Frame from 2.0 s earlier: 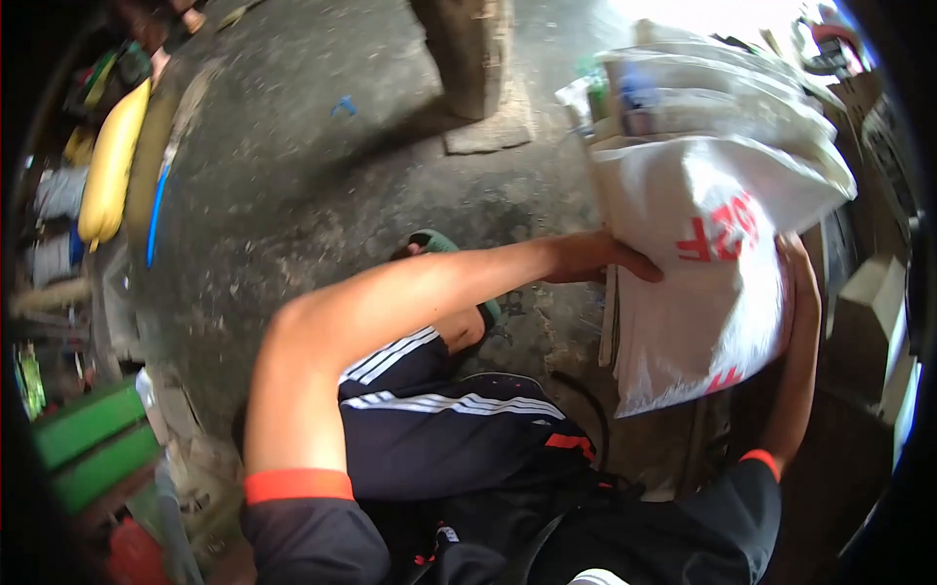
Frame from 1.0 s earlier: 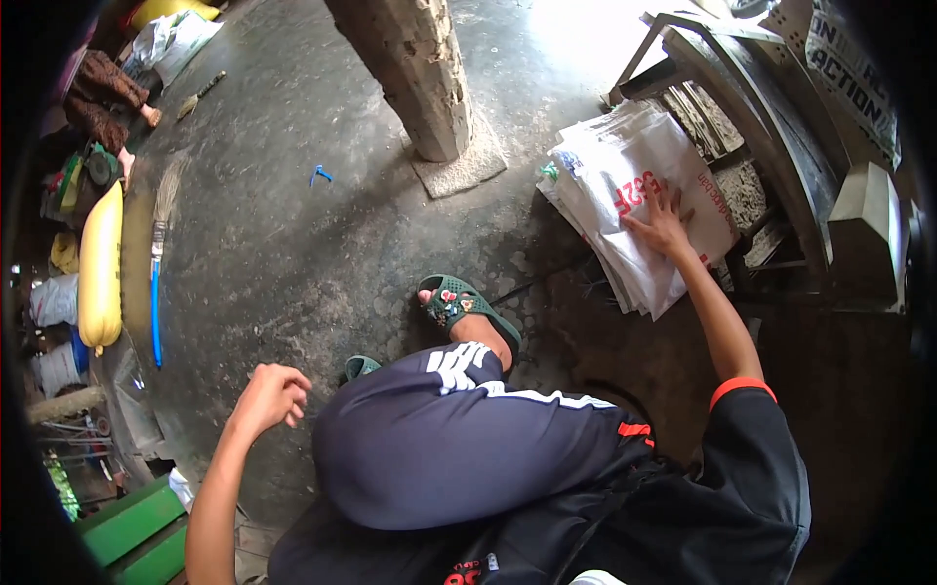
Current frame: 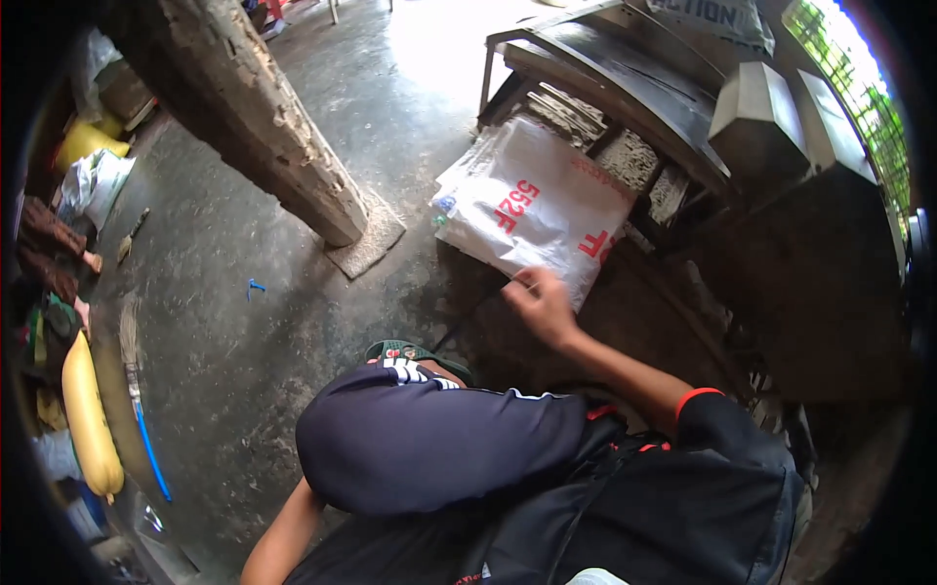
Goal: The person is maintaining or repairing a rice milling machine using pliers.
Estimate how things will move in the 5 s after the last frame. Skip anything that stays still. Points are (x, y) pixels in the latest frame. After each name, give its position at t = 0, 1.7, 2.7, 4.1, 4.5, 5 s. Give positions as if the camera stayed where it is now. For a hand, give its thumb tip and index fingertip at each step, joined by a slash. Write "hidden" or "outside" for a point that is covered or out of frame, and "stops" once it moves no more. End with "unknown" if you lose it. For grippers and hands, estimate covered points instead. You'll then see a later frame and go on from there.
left hand: (332, 422)/(338, 416) (362, 432)/(367, 424) (190, 420)/(201, 432) unknown
right hand: (514, 288)/(522, 284) (535, 343)/(534, 318) (256, 325)/(256, 312) outside outside unknown

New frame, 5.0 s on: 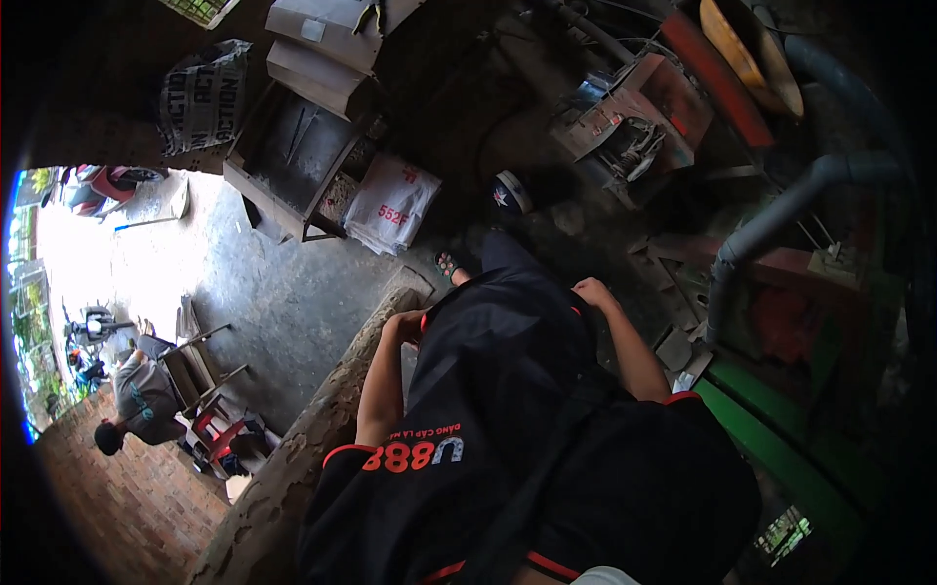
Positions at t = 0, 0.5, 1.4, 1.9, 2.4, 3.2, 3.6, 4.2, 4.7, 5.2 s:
left hand: (438, 311)/(442, 327) (457, 297)/(454, 303) (454, 331)/(460, 334) (466, 331)/(472, 333) (464, 314)/(469, 321) (445, 149)/(446, 175) (394, 53)/(379, 60) (375, 31)/(354, 25) (363, 31)/(349, 23) (341, 21)/(334, 6)
right hand: (570, 290)/(575, 293) (602, 282)/(602, 282) (612, 285)/(614, 282) (603, 268)/(605, 265) (599, 284)/(602, 281) (551, 142)/(552, 144) (480, 59)/(481, 62) (414, 41)/(414, 43) outside outside/(426, 1)

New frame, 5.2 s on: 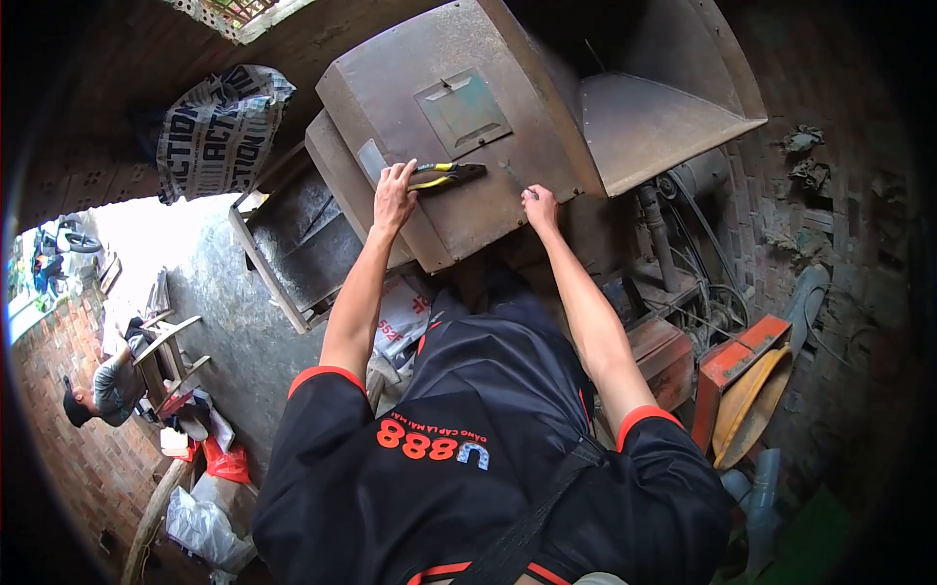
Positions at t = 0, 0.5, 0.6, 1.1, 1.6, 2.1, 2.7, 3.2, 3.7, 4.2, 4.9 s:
small dark metal wrench: (518, 181) (488, 161) (491, 160) (499, 164) (492, 166) (492, 138) (503, 149) (499, 141) (499, 147) (465, 187) (479, 277)
left hand: (415, 191)/(414, 160) (436, 149)/(390, 111) stops
right hand: (526, 191)/(526, 195) (504, 166)/(500, 177) (502, 170)/(501, 181) (514, 168)/(513, 178) (500, 175)/(501, 187) (501, 117)/(510, 117) (525, 133)/(531, 136) (522, 129)/(523, 128) (519, 136)/(522, 136) (472, 201)/(472, 208) (497, 285)/(495, 286)

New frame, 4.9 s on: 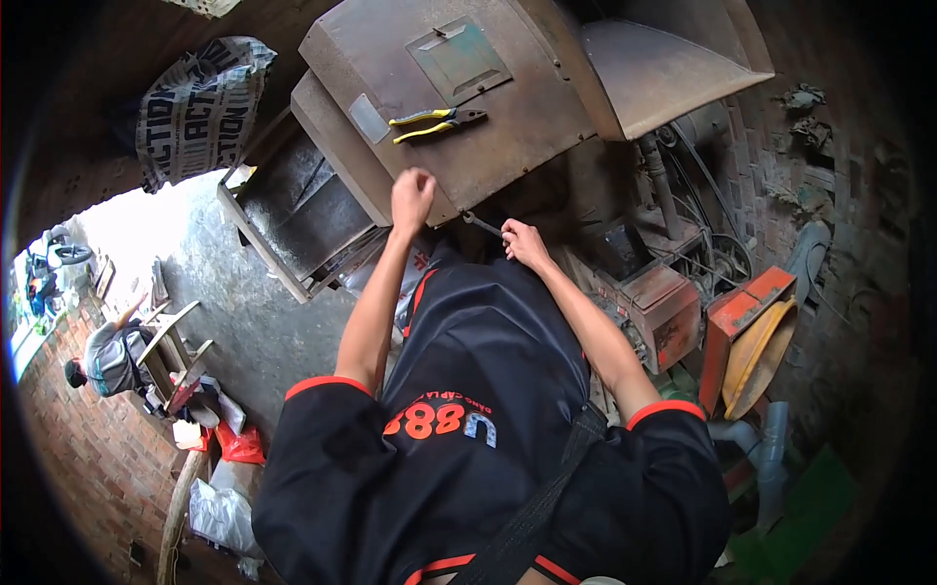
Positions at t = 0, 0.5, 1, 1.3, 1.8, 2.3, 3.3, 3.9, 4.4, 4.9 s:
small dark metal wrench: (486, 227) (476, 219) (467, 218) (462, 215) (472, 215) (470, 221) (484, 223) stops
left hand: (432, 179)/(427, 179) (468, 221)/(453, 217) (444, 221)/(457, 197) (431, 226)/(452, 206) (443, 224)/(460, 200) (437, 234)/(457, 200) (468, 207)/(462, 202) (473, 204)/(466, 187) (471, 205)/(465, 197) (461, 213)/(445, 167)
right hand: (505, 234)/(503, 236) (490, 229)/(490, 236) (480, 237)/(479, 243) (471, 237)/(471, 241) (482, 220)/(481, 230) (472, 236)/(474, 243) (491, 235)/(494, 227) (491, 230)/(498, 219) (497, 232)/(499, 231) (498, 231)/(500, 229)

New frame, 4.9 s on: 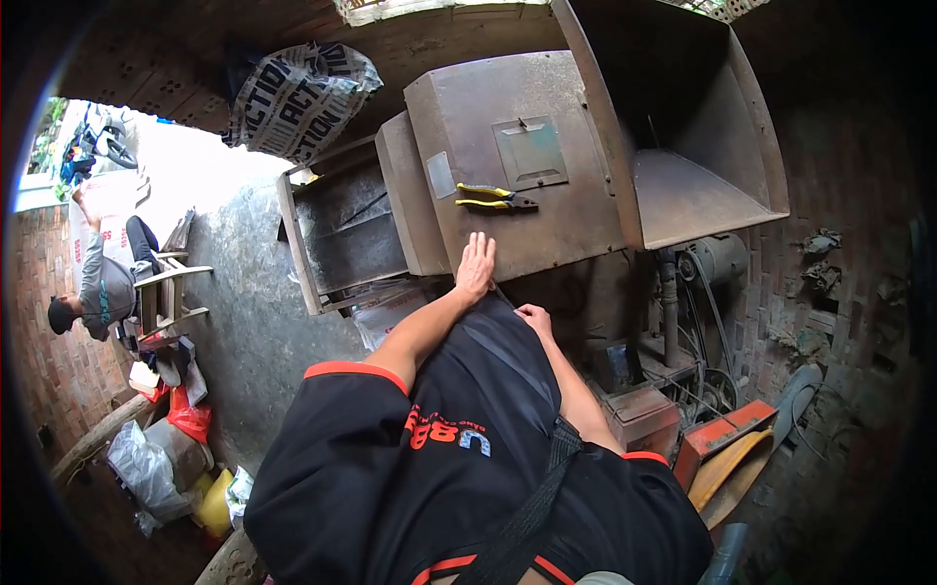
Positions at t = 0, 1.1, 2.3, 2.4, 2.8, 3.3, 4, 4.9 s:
left hand: (490, 285)/(492, 240) (494, 281)/(468, 251) (495, 284)/(464, 250) (495, 285)/(463, 250) (494, 283)/(462, 263) (494, 281)/(468, 271) (500, 280)/(478, 266) (495, 278)/(475, 265)
right hand: (515, 312)/(518, 311) (513, 309)/(514, 314) (511, 309)/(514, 309) (511, 308)/(513, 309) (511, 307)/(513, 308) (509, 308)/(512, 311) (512, 306)/(515, 308) (528, 285)/(531, 285)

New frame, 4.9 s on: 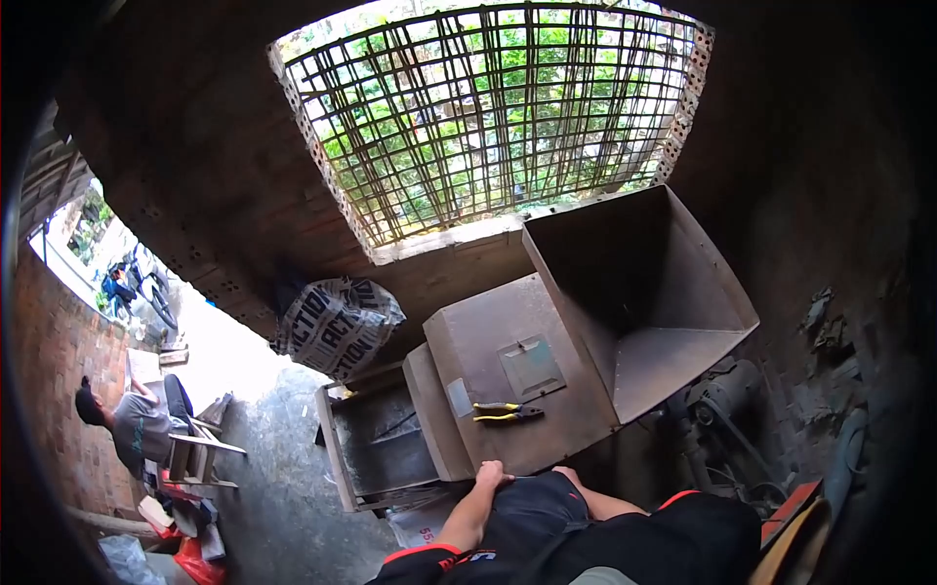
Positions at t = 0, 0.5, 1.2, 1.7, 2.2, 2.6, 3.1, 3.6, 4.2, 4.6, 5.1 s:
small dark metal wrench: hidden hidden hidden (520, 498) (518, 492) (531, 497) (522, 469) (508, 487) (524, 493) (536, 494) (528, 469)
left hand: (516, 479)/(499, 471) (512, 483)/(495, 476) (445, 455)/(444, 455) (514, 483)/(503, 490) (517, 479)/(511, 481) (521, 482)/(503, 474) (508, 486)/(497, 496) (468, 466)/(467, 473) (518, 480)/(505, 483) (521, 479)/(509, 480) (513, 477)/(506, 483)
right hand: (549, 480)/(551, 479) (536, 465)/(541, 464) (468, 488)/(470, 483) (519, 518)/(520, 516) (528, 514)/(525, 500) (530, 508)/(533, 506) (527, 455)/(532, 455) (490, 515)/(494, 506) (537, 511)/(528, 508) (544, 505)/(546, 500) (540, 456)/(543, 456)

